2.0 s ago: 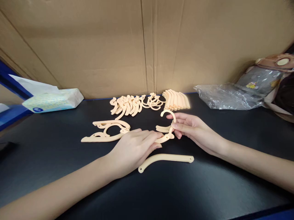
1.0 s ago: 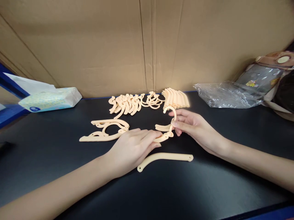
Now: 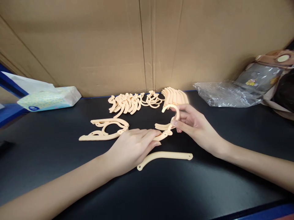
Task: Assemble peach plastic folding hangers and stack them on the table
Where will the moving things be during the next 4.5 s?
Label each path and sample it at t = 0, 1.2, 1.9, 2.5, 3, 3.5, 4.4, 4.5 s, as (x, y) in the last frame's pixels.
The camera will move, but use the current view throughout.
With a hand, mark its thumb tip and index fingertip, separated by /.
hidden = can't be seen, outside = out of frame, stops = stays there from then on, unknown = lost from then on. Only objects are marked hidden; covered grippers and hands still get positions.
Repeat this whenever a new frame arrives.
peach plastic hanger hook: (177, 112) (175, 116) (174, 116) (174, 120) (157, 117) (153, 116) (152, 114) (151, 115)
peach plastic hanger arm: (158, 139) (159, 140) (158, 139) (142, 144) (137, 154) (130, 156) stops
peach plastic hanger arm: (164, 155) (164, 155) (164, 155) (164, 155) (164, 165) (160, 166) (169, 145) (170, 146)
left hand: (159, 141)/(159, 138) (160, 143)/(160, 137) (157, 142)/(158, 139) (161, 140)/(155, 147) (157, 135)/(156, 137) (156, 133)/(153, 135) (157, 130)/(153, 135) (157, 129)/(152, 134)
right hand: (171, 121)/(173, 114) (169, 122)/(171, 116) (168, 124)/(171, 118) (163, 135)/(172, 131) (163, 168)/(160, 155) (163, 169)/(164, 165) (172, 141)/(162, 144) (172, 139)/(162, 141)

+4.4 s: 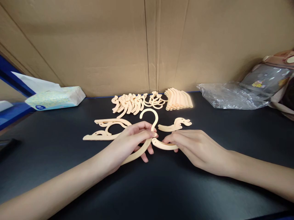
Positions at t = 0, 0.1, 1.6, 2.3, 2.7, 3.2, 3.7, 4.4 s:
peach plastic hanger hook: (156, 116) (156, 116) (162, 123) (163, 119) (160, 119) (162, 121) stops
left hand: (162, 132)/(157, 136) (162, 130)/(156, 135) (162, 141)/(165, 147) (161, 141)/(166, 142) stops
right hand: (177, 143)/(166, 146) (177, 141)/(166, 143) (171, 149)/(173, 146) (169, 155)/(170, 150) (170, 152)/(170, 146) (170, 153)/(170, 146) (170, 154)/(168, 149) (169, 153)/(170, 154)

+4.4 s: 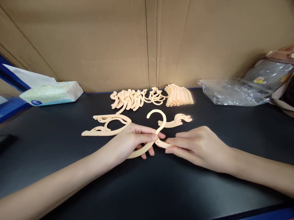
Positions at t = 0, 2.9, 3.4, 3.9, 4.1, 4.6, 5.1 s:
peach plastic hanger hook: (164, 116) (157, 119) (156, 119) (156, 118) (157, 119) (159, 119) (161, 120)
peach plastic hanger arm: (136, 154) (137, 156) (136, 157) (136, 156) (138, 155) (141, 154) (143, 154)
peach plastic hanger arm: (169, 146) (184, 144) (183, 144) (183, 144) (176, 148) (177, 128) (171, 123)
left hand: (161, 136)/(166, 138) (169, 143)/(155, 147) (168, 143)/(155, 147) (168, 142)/(157, 146) (167, 137)/(160, 143) (163, 137)/(161, 145) (166, 138)/(165, 146)

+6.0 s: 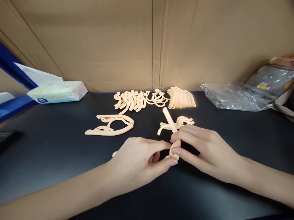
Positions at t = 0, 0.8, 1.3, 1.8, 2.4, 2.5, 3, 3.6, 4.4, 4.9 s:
peach plastic hanger hook: (165, 126) (172, 136) (173, 139) (172, 139) (171, 139) (171, 139) (172, 139) (173, 140) (172, 142) (169, 145)
peach plastic hanger arm: (147, 160) (173, 154) (174, 152) (175, 152) (174, 148) (173, 147) (174, 148) (174, 148) (175, 149) (174, 158)
peach plastic hanger arm: (173, 126) (175, 130) (173, 133) (173, 133) (171, 134) (173, 133) (173, 133) (174, 133) (172, 135) (169, 134)
left hand: (174, 160)/(168, 161) (169, 156)/(168, 146) (166, 152)/(163, 151) (165, 152)/(166, 142) (164, 149)/(165, 143) (164, 148)/(165, 143) (164, 149)/(165, 144) (164, 147)/(165, 139) (163, 142)/(166, 138) (160, 144)/(172, 146)
right hand: (174, 148)/(175, 148) (190, 133)/(187, 135) (189, 133)/(180, 134) (187, 134)/(177, 135) (182, 140)/(179, 141) (180, 148)/(179, 147) (180, 151)/(183, 152) (179, 151)/(184, 151) (183, 149)/(183, 153) (184, 156)/(180, 159)

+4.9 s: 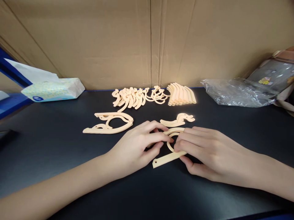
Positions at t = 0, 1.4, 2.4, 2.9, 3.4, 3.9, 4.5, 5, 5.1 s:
peach plastic hanger hook: (169, 142) (166, 140) (202, 114) (188, 111) (190, 111) (190, 112) (185, 120) (183, 123) (182, 123)
peach plastic hanger arm: (174, 156) (167, 166) (182, 134) (185, 127) (188, 131) (186, 131) (181, 141) (177, 145) (176, 145)
peach plastic hanger arm: (169, 131) (168, 130) (194, 110) (195, 107) (198, 104) (199, 105) (193, 112) (189, 115) (188, 115)
small peach plastic hanger clip: (177, 123) (177, 123) (178, 122) (167, 131) (163, 136) stops
left hand: (160, 142)/(172, 143) (165, 140)/(166, 133) (165, 143)/(170, 125) (160, 140)/(162, 133) (166, 147)/(159, 143) (152, 136)/(163, 135) (163, 139)/(154, 146) (162, 141)/(157, 149) (162, 141)/(157, 148)
right hand: (184, 154)/(180, 157) (174, 165)/(175, 167) (186, 137)/(185, 138) (187, 131)/(183, 129) (184, 133)/(184, 133) (186, 133)/(182, 132) (179, 143)/(171, 138) (177, 146)/(171, 145) (177, 147)/(172, 145)

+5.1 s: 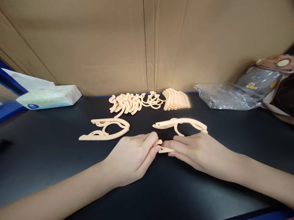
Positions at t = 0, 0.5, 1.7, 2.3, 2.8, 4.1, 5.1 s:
small peach plastic hanger clip: (158, 142) (156, 146) (157, 148) (159, 151) (160, 154) (158, 151) hidden
left hand: (157, 146)/(153, 153) (164, 153)/(151, 154) (166, 154)/(152, 157) (163, 154)/(150, 157) (161, 156)/(148, 156) (164, 161)/(149, 157) (164, 160)/(152, 162)
right hand: (171, 151)/(167, 150) (171, 149)/(165, 145) (174, 148)/(167, 144) (172, 153)/(168, 149) (173, 156)/(170, 156) (171, 155)/(168, 154) (169, 157)/(174, 158)

